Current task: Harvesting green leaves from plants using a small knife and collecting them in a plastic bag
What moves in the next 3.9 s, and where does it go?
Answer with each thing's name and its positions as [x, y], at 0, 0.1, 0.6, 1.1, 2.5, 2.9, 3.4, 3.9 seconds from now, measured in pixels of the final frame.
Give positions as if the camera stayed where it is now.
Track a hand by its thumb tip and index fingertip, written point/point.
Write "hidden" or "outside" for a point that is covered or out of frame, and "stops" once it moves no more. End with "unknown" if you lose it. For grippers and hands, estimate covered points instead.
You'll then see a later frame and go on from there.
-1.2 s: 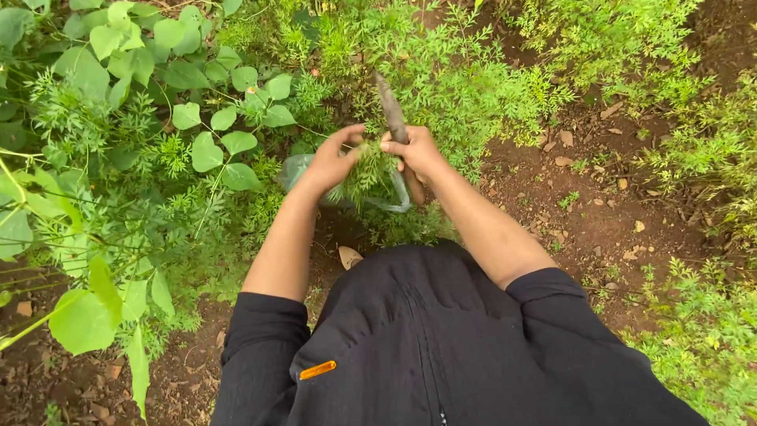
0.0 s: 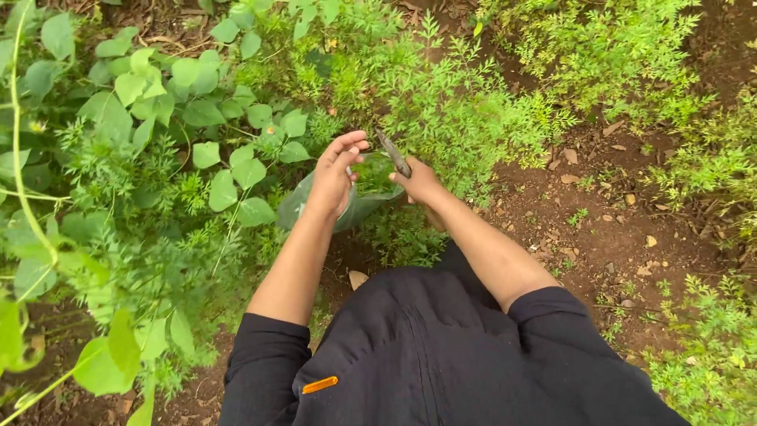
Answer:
small knife with wooden handle: [407, 173] [419, 162] [434, 57] [400, 80] hidden hidden hidden [414, 67]
clear plastic bag: [339, 193] [353, 183] [354, 140] [331, 142] [329, 149] [326, 158] [328, 154] [355, 163]
left hand: [357, 152]/[362, 135] [360, 144]/[364, 128] [377, 92]/[379, 77] [376, 85]/[374, 79] [380, 95]/[376, 111] [378, 110]/[374, 123] [381, 105]/[378, 115] [365, 138]/[361, 136]
right hand: [392, 177]/[398, 177] [404, 160]/[410, 161] [418, 59]/[415, 54] [391, 81]/[391, 78] [386, 94]/[378, 93] [397, 101]/[386, 95] [400, 79]/[395, 69] [407, 82]/[413, 85]

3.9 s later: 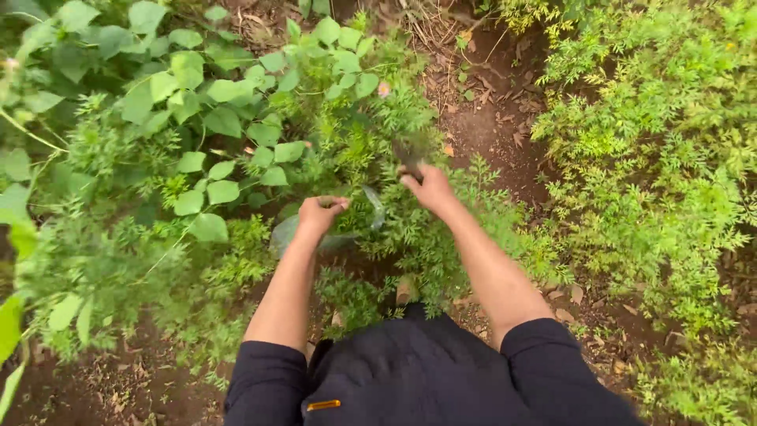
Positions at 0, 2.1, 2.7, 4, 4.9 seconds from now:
small knife with wooden handle: [413, 170] outside outside outside outside
clear plastic bag: [328, 225] [513, 388] [556, 423] [613, 391] [636, 339]
left hand: [348, 207]/[346, 202] [549, 393]/[556, 384] [568, 398]/[563, 376] [627, 355]/[638, 338] [678, 336]/[692, 330]
right hand: [400, 181]/[406, 185] [541, 404]/[536, 402] outside outside [637, 409]/[631, 412]

